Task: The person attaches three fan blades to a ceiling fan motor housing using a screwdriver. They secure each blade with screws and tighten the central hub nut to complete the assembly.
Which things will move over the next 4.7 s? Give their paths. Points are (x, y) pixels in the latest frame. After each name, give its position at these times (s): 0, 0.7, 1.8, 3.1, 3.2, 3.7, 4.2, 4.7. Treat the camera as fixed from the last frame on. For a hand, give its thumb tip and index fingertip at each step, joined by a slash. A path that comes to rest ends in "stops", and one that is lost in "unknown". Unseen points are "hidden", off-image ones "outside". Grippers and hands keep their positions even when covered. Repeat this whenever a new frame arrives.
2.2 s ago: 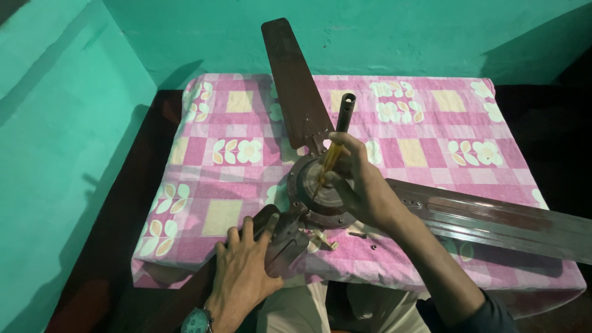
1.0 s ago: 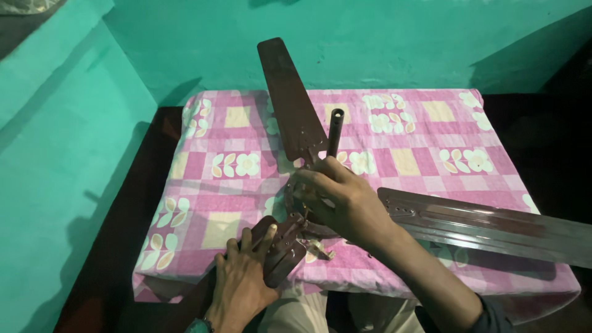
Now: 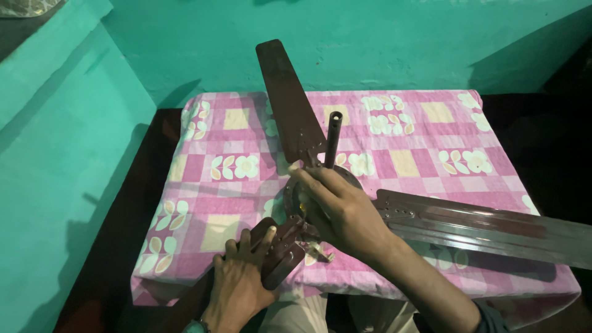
right hand: (304, 203)/(295, 169) (298, 201)/(286, 172) (300, 200)/(290, 174) (298, 198)/(287, 176) (295, 202)/(288, 180) (302, 202)/(289, 173) (300, 204)/(291, 170) (294, 204)/(290, 174)

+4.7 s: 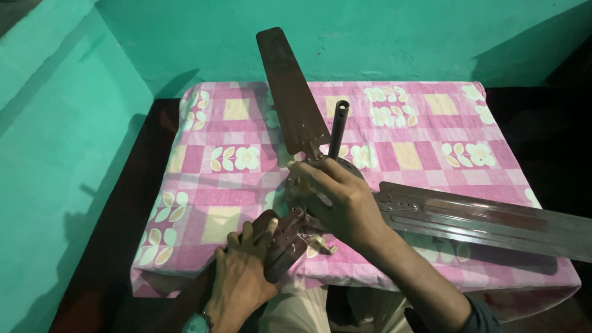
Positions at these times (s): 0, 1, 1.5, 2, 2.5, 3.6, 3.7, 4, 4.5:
right hand: (297, 195)/(293, 165) (301, 192)/(301, 158) (305, 190)/(298, 155) (308, 189)/(300, 155) (298, 189)/(301, 160) (300, 190)/(293, 158) (300, 188)/(293, 157) (295, 190)/(294, 161) (291, 190)/(302, 162)

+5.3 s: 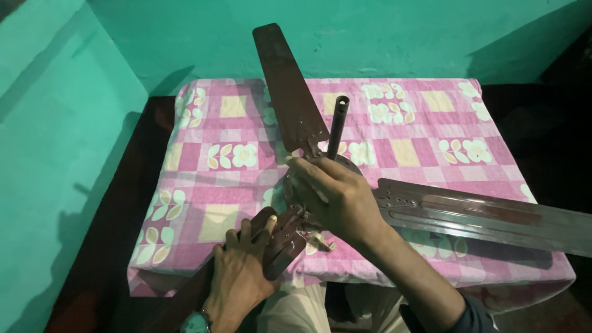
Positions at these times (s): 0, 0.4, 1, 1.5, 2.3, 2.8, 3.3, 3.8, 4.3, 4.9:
yellow-handled screwdriver: (302, 187) (302, 187) (303, 188) (299, 188) (309, 179) (311, 173) (308, 179) (306, 180) (303, 183) (309, 181)
left hand: (280, 285)/(270, 213) (278, 288)/(271, 214) (269, 289)/(271, 218) (269, 284)/(268, 222) (266, 286)/(268, 220) (277, 287)/(264, 237) (274, 286)/(271, 215) stops
right hand: (297, 186)/(291, 160) (303, 187)/(293, 158) (295, 189)/(291, 161) (297, 189)/(286, 163) (299, 191)/(306, 160) (307, 184)/(303, 147) (307, 190)/(301, 157) (307, 191)/(298, 156) (299, 194)/(294, 163) (301, 192)/(299, 156)

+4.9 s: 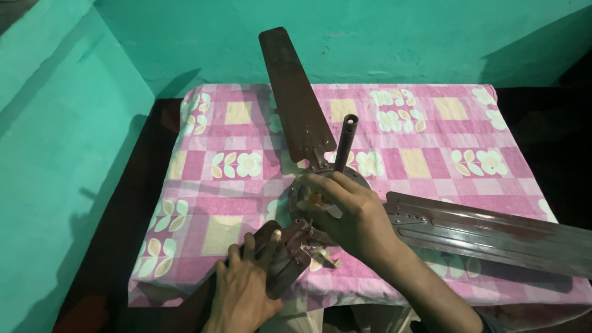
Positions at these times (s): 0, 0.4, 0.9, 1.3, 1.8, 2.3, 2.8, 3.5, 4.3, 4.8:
yellow-handled screwdriver: (313, 200) (311, 203) (310, 206) (309, 199) (306, 200) (313, 197) (313, 191) (400, 274) (397, 281) (380, 261)
left hand: (276, 308)/(272, 231) (275, 308)/(271, 229) (275, 306)/(272, 229) (275, 306)/(270, 230) (276, 306)/(273, 227) (275, 302)/(272, 228) (273, 302)/(265, 240) (274, 306)/(274, 228) stops
right hand: (304, 211)/(303, 174) (310, 210)/(302, 174) (305, 209)/(302, 178) (307, 209)/(307, 174) (302, 215)/(294, 171) (308, 209)/(303, 171) (309, 206)/(313, 158) (362, 254)/(361, 242) (348, 247)/(355, 244) (348, 253)/(354, 240)

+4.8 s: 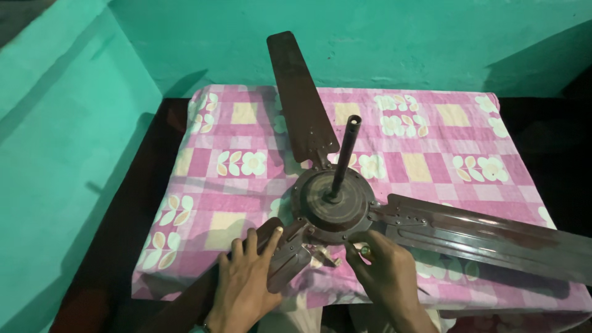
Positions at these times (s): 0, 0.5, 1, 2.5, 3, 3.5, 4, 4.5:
yellow-handled screwdriver: (379, 259) (360, 232) (355, 231) (352, 210) (330, 193) (316, 195) (313, 196) (306, 192)
left hand: (277, 300)/(276, 225) (278, 299)/(275, 225) (278, 299)/(274, 225) (302, 220)/(296, 216) stops
right hand: (349, 250)/(354, 238) (306, 220)/(304, 215) (303, 223)/(304, 219) (345, 194)/(341, 184) (327, 181)/(338, 157) (310, 202)/(317, 172) (309, 207)/(313, 172) (303, 202)/(302, 169)

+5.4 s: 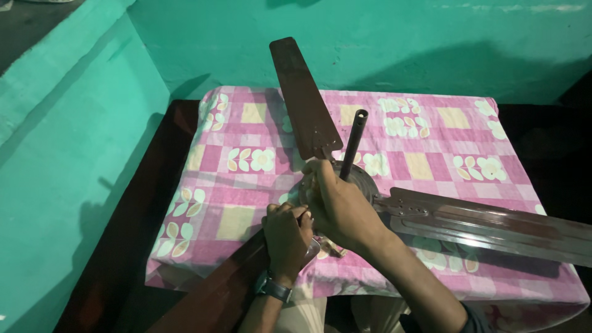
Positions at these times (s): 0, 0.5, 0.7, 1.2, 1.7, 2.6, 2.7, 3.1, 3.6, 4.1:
left hand: (310, 214)/(305, 207) (309, 215)/(306, 206) (309, 214)/(304, 205) (317, 203)/(306, 194) (312, 197)/(307, 187) (317, 195)/(313, 191) (318, 196)/(313, 192) (312, 195)/(311, 196) (316, 195)/(307, 189) (309, 197)/(311, 194)
right hand: (310, 200)/(312, 173) (314, 189)/(315, 147) (313, 184)/(311, 145) (308, 178)/(304, 154) (312, 180)/(302, 140) (315, 183)/(307, 154) (311, 182)/(307, 154) (316, 184)/(305, 151) (307, 181)/(307, 154) (308, 184)/(313, 159)

